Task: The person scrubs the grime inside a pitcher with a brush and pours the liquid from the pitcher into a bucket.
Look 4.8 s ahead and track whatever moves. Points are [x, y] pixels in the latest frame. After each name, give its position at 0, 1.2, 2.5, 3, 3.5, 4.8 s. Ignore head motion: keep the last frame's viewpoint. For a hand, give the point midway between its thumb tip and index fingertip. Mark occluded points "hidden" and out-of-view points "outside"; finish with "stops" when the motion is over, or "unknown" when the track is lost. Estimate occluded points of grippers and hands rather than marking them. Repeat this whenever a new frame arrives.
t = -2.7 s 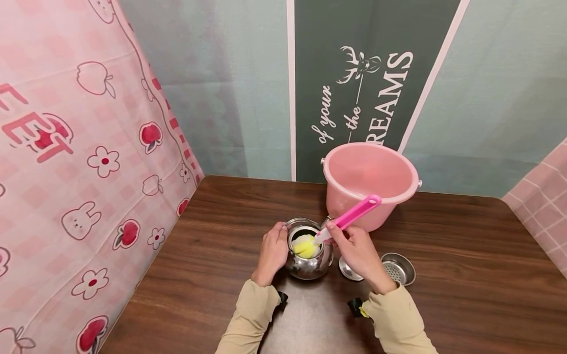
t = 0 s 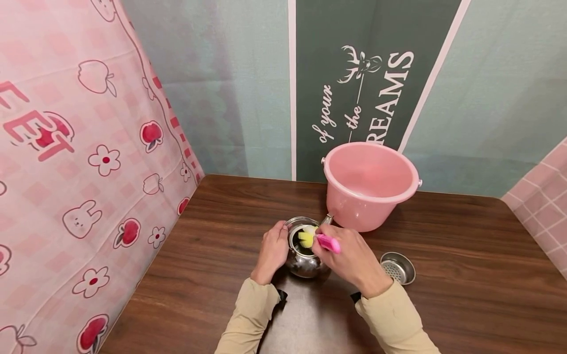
pink-handled sponge brush: [321, 240] [330, 229] [345, 245] [347, 238] [346, 231] [327, 216]
right hand: [327, 245] [337, 237] [337, 239] [342, 236] [343, 231] [323, 220]

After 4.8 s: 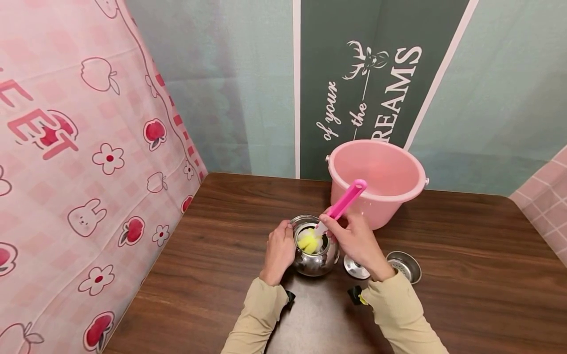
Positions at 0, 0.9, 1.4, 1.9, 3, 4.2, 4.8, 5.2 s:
pink-handled sponge brush: [332, 215] [325, 220] [321, 229] [321, 234] [339, 239] [349, 228] [339, 213] [330, 208]
right hand: [328, 220] [328, 230] [324, 236] [321, 237] [336, 239] [346, 226] [338, 214] [328, 211]

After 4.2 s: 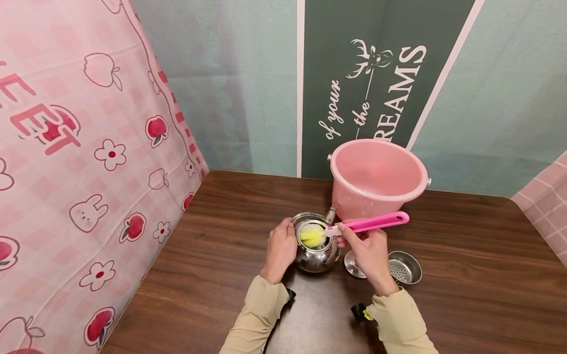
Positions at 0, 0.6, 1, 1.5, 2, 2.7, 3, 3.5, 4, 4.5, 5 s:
pink-handled sponge brush: [351, 227] [341, 213] [332, 207] [316, 213] [310, 229] [324, 234] [329, 232] [341, 229] [347, 225] stops
right hand: [347, 225] [340, 213] [330, 211] [317, 221] [314, 234] [325, 237] [328, 234] [337, 232] [343, 225] stops

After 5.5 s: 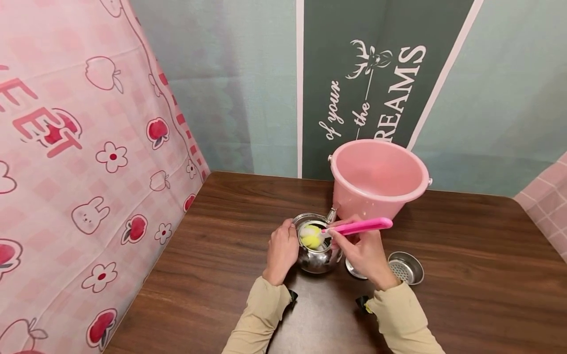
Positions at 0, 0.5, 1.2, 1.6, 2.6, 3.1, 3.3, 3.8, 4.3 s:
pink-handled sponge brush: [343, 229] [328, 236] [323, 236] [324, 233] [337, 225] [342, 226] stops
right hand: [339, 234] [325, 235] [327, 235] [330, 233] [337, 228] [338, 227] [338, 224] [339, 220] [340, 218]

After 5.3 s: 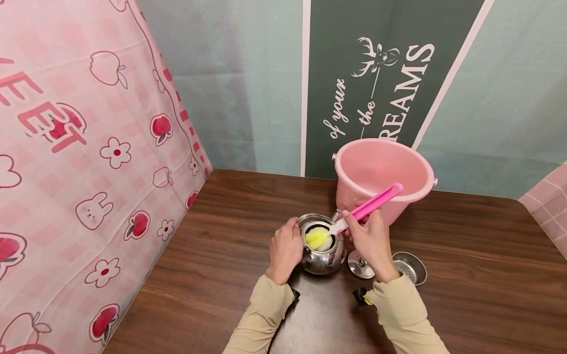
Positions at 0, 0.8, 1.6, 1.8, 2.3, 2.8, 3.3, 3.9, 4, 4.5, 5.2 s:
pink-handled sponge brush: [353, 217] [328, 215] [324, 231] [328, 231] [343, 227] [355, 223] [356, 222] [352, 224] [351, 224] [348, 235] [350, 238]
right hand: [355, 209] [328, 217] [326, 232] [327, 232] [341, 226] [352, 221] [353, 220] [347, 226] [346, 227] [343, 243] [348, 246]

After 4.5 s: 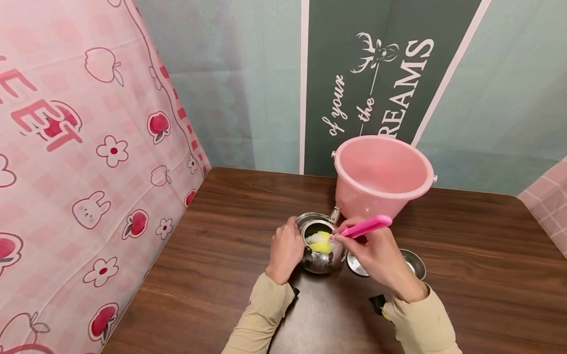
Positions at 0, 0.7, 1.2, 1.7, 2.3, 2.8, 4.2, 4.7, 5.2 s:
right hand: [342, 240] [348, 244] [345, 239] [347, 235] [350, 230] [346, 235] [348, 240] [344, 239] [349, 234]

